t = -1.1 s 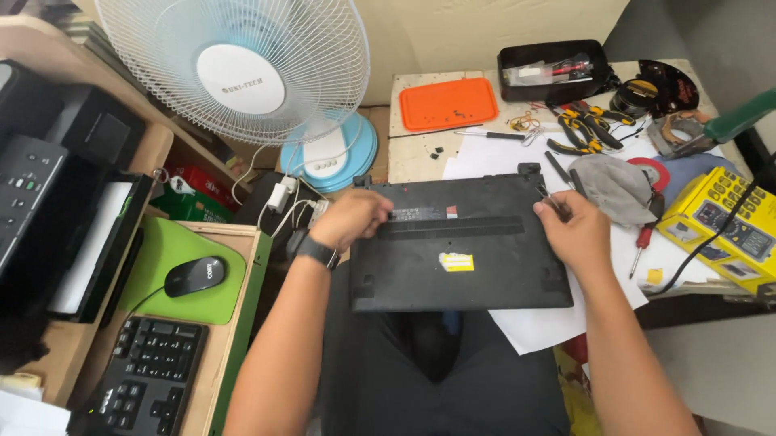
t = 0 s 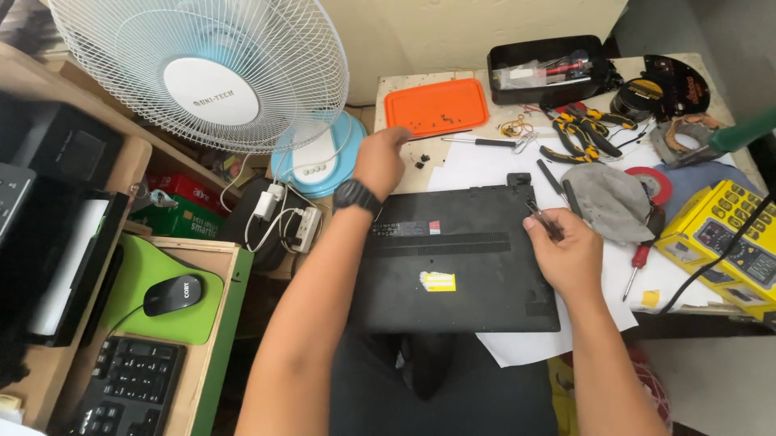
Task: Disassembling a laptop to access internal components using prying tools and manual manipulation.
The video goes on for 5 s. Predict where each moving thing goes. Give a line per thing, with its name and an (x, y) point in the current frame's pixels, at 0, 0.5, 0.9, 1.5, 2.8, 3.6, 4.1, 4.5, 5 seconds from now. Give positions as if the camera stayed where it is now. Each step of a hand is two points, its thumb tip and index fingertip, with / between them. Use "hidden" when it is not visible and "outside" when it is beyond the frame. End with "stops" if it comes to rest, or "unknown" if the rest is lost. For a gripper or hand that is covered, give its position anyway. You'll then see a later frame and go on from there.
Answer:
metal tweezers: (544, 222) (571, 226) (573, 241) (587, 251) stops
slim black screwdriver: (571, 197) (571, 197) (571, 197) (577, 209) (561, 155) (554, 164) (545, 161) (540, 165) (546, 160)
left hand: (397, 147)/(410, 134) (346, 293)/(350, 286) (355, 303)/(351, 294) (469, 316)/(472, 311) (499, 167)/(514, 157) (537, 182)/(541, 175) (538, 186)/(526, 186) (523, 183)/(521, 187) (526, 194)/(520, 177)
right hand: (532, 221)/(535, 220) (563, 219)/(561, 202) (582, 223)/(583, 212) (561, 198)/(568, 169) (562, 153)/(564, 135) (538, 157)/(540, 141) (544, 160)/(553, 125) (525, 181)/(534, 171) (535, 178)/(536, 157)

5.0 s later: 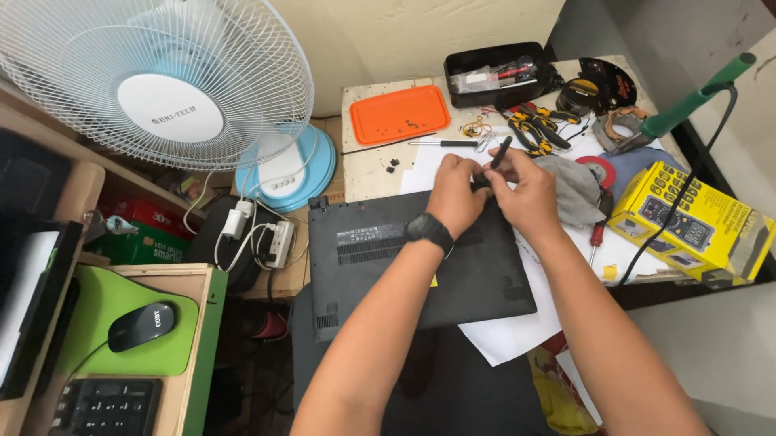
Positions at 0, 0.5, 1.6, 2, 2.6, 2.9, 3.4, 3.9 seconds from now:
metal tweezers: (543, 233) (543, 233) (543, 233) (543, 233) (550, 215) (539, 187) (514, 174) (506, 177)
slim black screwdriver: (498, 155) (499, 157) (537, 156) (533, 186) (533, 186) hidden hidden hidden
right hand: (491, 172)/(489, 152) (486, 177)/(486, 153) (536, 189)/(541, 167) (518, 271)/(524, 249) (539, 215)/(532, 196) (524, 190)/(527, 170) (501, 180)/(503, 169) (494, 182)/(495, 177)

